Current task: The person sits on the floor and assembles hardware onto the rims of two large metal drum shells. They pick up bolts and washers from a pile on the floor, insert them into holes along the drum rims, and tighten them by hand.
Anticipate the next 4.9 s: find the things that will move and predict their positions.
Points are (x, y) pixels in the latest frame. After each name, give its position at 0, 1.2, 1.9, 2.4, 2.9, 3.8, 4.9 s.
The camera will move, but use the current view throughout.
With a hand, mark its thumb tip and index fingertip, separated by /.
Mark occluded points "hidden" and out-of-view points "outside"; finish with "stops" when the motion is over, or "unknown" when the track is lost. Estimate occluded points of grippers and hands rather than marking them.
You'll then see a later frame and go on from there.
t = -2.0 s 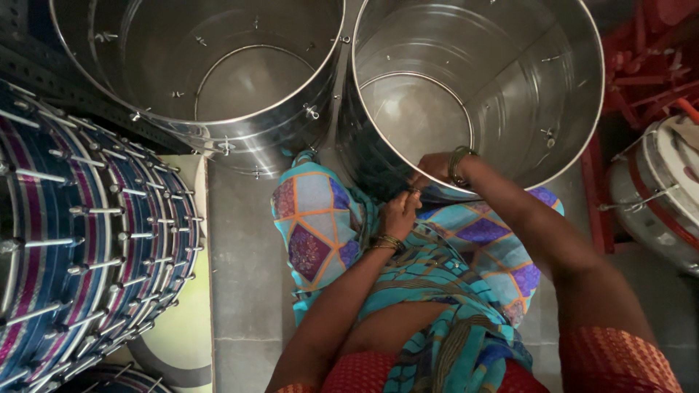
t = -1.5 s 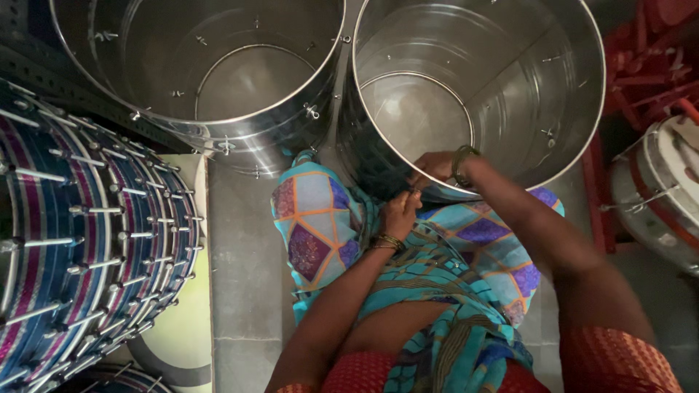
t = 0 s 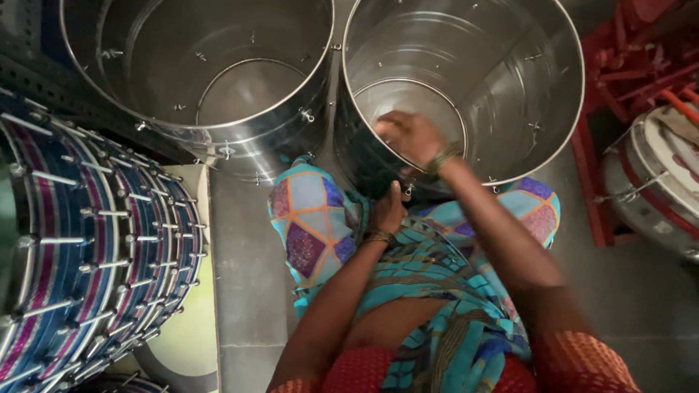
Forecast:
steel drum shell: (450, 93) (485, 80) (474, 95) (471, 91) (473, 75) (463, 89) (466, 97)
flat metal washer: hidden hidden hidden hidden hidden (454, 236) (472, 234)
left hand: (394, 186)/(407, 202) (402, 190)/(412, 206) (400, 190)/(414, 205) (408, 198)/(415, 200) (496, 146)/(490, 124) (478, 175)/(456, 164) (485, 176)/(461, 161)
right hand: (382, 129)/(382, 123) (414, 94)/(425, 87) (456, 157)/(470, 165) (453, 173)/(464, 180) (514, 146)/(502, 146) (461, 237)/(460, 234) (467, 231)/(473, 226)

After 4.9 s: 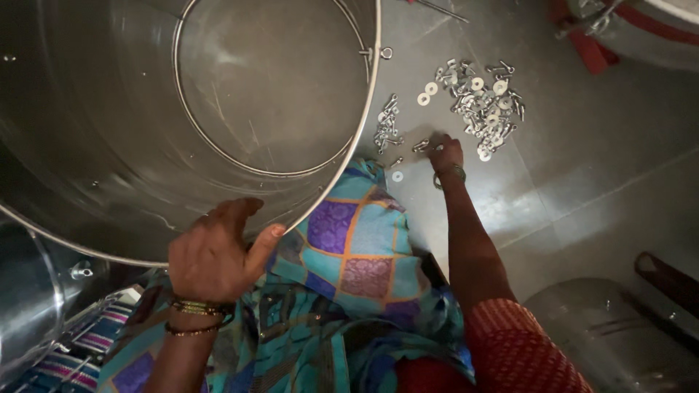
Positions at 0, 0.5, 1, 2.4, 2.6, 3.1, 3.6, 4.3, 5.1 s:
steel drum shell: (197, 109) (194, 107) (201, 109) (72, 179) (98, 208) stops
steel eye bolt: (421, 146) (421, 146) (406, 143) (369, 250) (284, 255) (298, 240) (291, 236) (288, 230) (307, 221)
flat metal washer: (438, 147) (426, 172) hidden hidden hidden hidden (298, 226) (297, 218) (309, 214)
left hand: (281, 222)/(255, 202) (276, 222)/(253, 203) (281, 223)/(255, 204) (216, 263)/(217, 249) (262, 232)/(279, 218) (294, 201)/(317, 205) (259, 214)/(298, 203) (297, 222)/(297, 196) (310, 216)/(317, 211)
right hand: (429, 148)/(437, 137) (430, 155)/(426, 158) (405, 147)/(404, 140) (376, 207)/(365, 214) (299, 242)/(291, 228) (302, 238)/(292, 221) (306, 237)/(314, 227) (326, 242)/(317, 229) (313, 228)/(313, 223)

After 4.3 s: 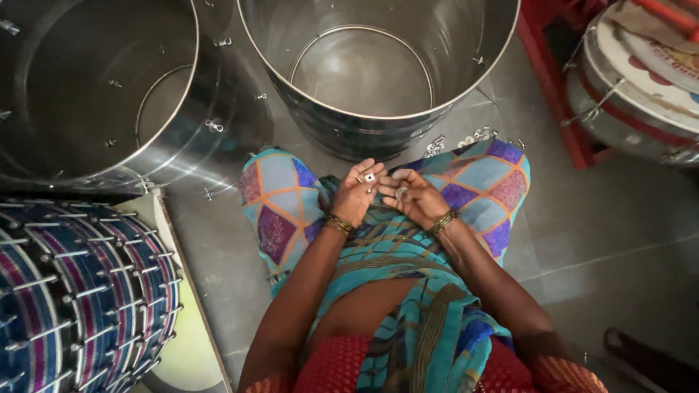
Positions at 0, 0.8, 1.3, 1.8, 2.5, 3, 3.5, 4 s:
steel eye bolt: (364, 181) (377, 181) (375, 181) (373, 184) (379, 173) (386, 172) (390, 178) (413, 142)
left hand: (371, 178)/(373, 162) (372, 185)/(373, 186) (369, 184)/(365, 181) (375, 187)/(369, 183) (376, 183)/(373, 180) (380, 181)/(379, 180) (385, 183)/(379, 187) (385, 185)/(378, 189)
right hand: (401, 191)/(397, 178) (380, 188)/(379, 186) (394, 182)/(387, 161) (387, 185)/(381, 159) (398, 183)/(392, 166) (391, 184)/(381, 175) (396, 181)/(389, 175) (421, 146)/(421, 146)

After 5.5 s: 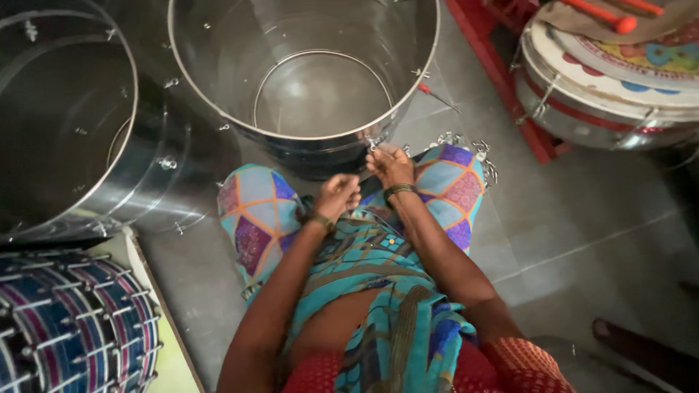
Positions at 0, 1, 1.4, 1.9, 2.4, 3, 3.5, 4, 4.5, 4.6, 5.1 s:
steel drum shell: (308, 66) (299, 59) (314, 68) (335, 66) stops
steel eye bolt: (372, 146) (368, 147) (360, 161) (349, 180) stops
left hand: (353, 182)/(354, 182) (372, 149)/(372, 155) (352, 176)/(352, 180) (348, 180)/(354, 182) (351, 180)/(355, 182) (351, 178)/(351, 178) (356, 180)/(356, 185) (355, 179)/(363, 187) stops
right hand: (378, 152)/(380, 148) (362, 126)/(382, 113) (339, 162)/(358, 154) (364, 182)/(363, 178) (348, 203)/(346, 193) (358, 181)/(344, 171) (344, 141)/(343, 142) (345, 166)/(339, 161) (347, 173)/(343, 169) stops

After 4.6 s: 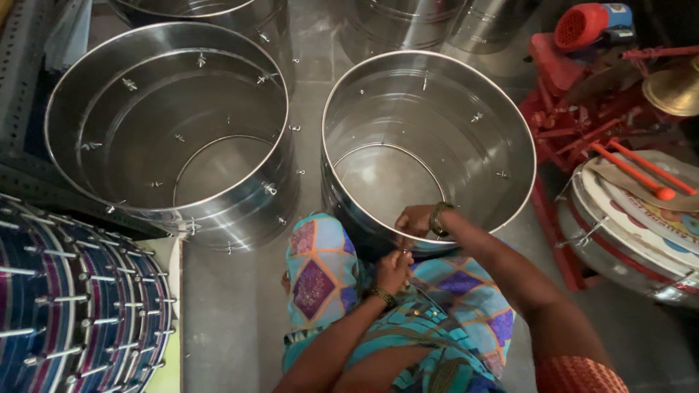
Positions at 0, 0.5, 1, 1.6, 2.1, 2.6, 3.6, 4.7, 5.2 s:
steel eye bolt: (405, 249) (407, 251) (410, 254) (408, 252) (408, 259) (404, 266) (408, 282) (399, 258) (399, 247)
left hand: (408, 255)/(411, 262) (412, 256)/(414, 263) (414, 258)/(416, 266) (411, 256)/(413, 263) (415, 263)/(415, 270) (407, 275)/(410, 279) (399, 278)/(402, 281) (401, 268)/(402, 269) (400, 251)/(401, 252)
right hand: (405, 247)/(401, 242) (407, 248)/(402, 246) (406, 246)/(406, 247) (404, 231)/(397, 227) (417, 168)/(415, 169) (405, 180)/(405, 181) (396, 242)/(399, 246) (402, 237)/(400, 234) (403, 238)/(404, 236)

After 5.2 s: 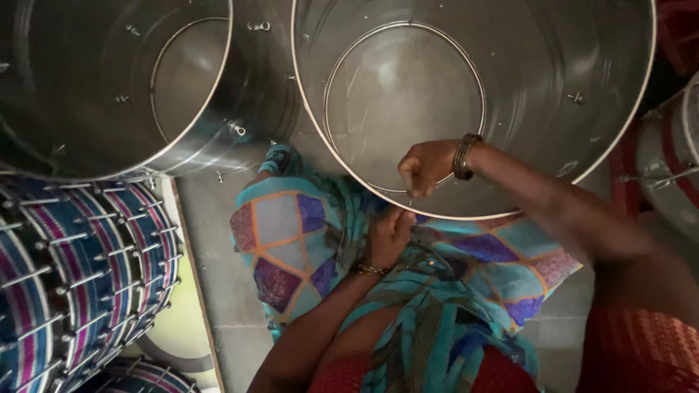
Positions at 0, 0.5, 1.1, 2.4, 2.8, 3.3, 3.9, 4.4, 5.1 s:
right hand: (416, 198)/(417, 194) (412, 201)/(406, 198) (406, 197)/(415, 201) (409, 195)/(413, 199) (411, 196)/(415, 199) (407, 193)/(416, 200) (404, 188)/(415, 196) (395, 163)/(396, 174) (396, 177)/(425, 196)

